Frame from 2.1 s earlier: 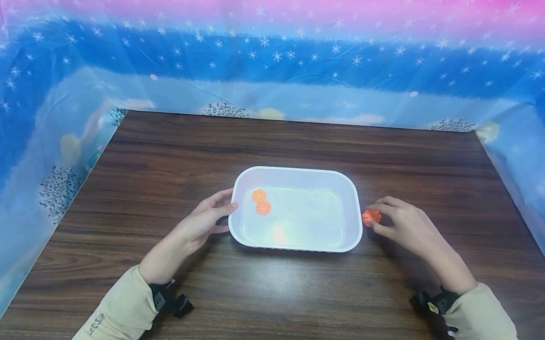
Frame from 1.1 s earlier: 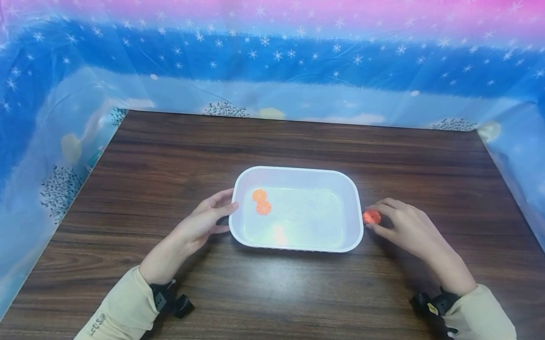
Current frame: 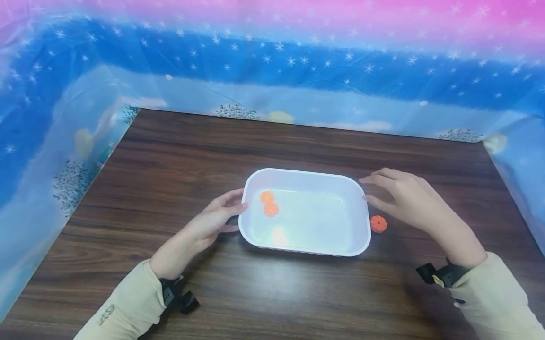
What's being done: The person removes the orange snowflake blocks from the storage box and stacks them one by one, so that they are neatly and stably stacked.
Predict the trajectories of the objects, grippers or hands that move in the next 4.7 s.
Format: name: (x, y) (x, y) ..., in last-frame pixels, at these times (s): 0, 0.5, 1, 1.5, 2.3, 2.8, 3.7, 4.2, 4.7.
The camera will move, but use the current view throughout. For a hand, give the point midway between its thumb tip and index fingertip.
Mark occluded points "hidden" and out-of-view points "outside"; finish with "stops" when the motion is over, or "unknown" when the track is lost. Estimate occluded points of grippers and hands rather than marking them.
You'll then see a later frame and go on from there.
orange snowflake block: (271, 210) (271, 210) (271, 210) (271, 210) (270, 211) (271, 212) (272, 213) (277, 203) (299, 193)
right hand: (353, 191) (310, 185) (274, 192) (264, 205) (262, 212) (262, 212) (262, 213) (271, 204) (291, 194)

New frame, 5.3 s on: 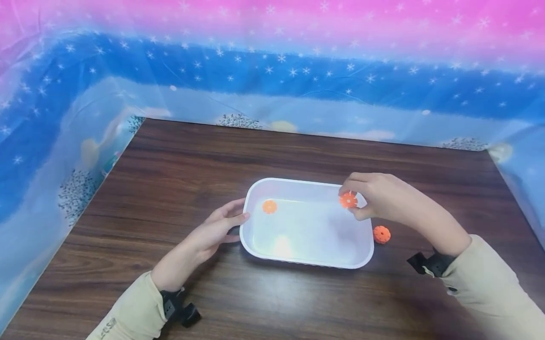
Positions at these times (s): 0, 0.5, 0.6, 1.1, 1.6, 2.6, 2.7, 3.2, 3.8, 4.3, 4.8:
orange snowflake block: (348, 200) (377, 210) (380, 213) (384, 226) (385, 231) stops
right hand: (341, 203) (365, 212) (367, 216) (371, 227) (375, 230) (373, 232) (372, 231) (372, 225) (359, 199) (326, 179) (288, 184)

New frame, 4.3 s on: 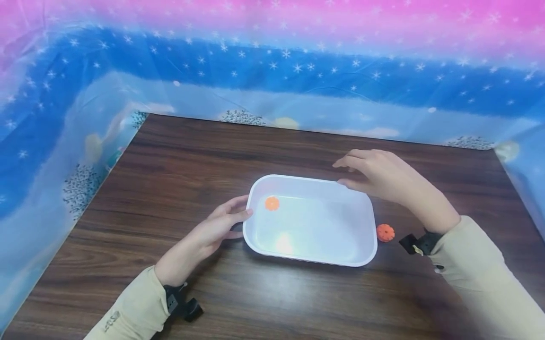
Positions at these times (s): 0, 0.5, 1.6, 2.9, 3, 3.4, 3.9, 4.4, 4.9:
orange snowflake block: (272, 204) (272, 204) (270, 205) (272, 211) (272, 213) (273, 211) (289, 202) (332, 190) (377, 200)
right hand: (329, 177) (292, 181) (264, 205) (263, 212) (263, 213) (266, 210) (280, 205) (321, 194) (366, 204)

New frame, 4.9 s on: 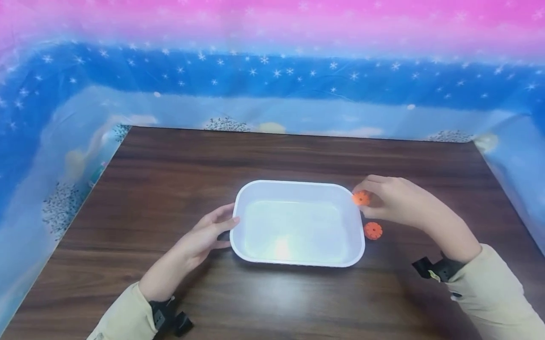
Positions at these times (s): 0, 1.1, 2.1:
orange snowflake block: (362, 198) (376, 227) (374, 228)
right hand: (350, 203) (365, 227) (363, 230)

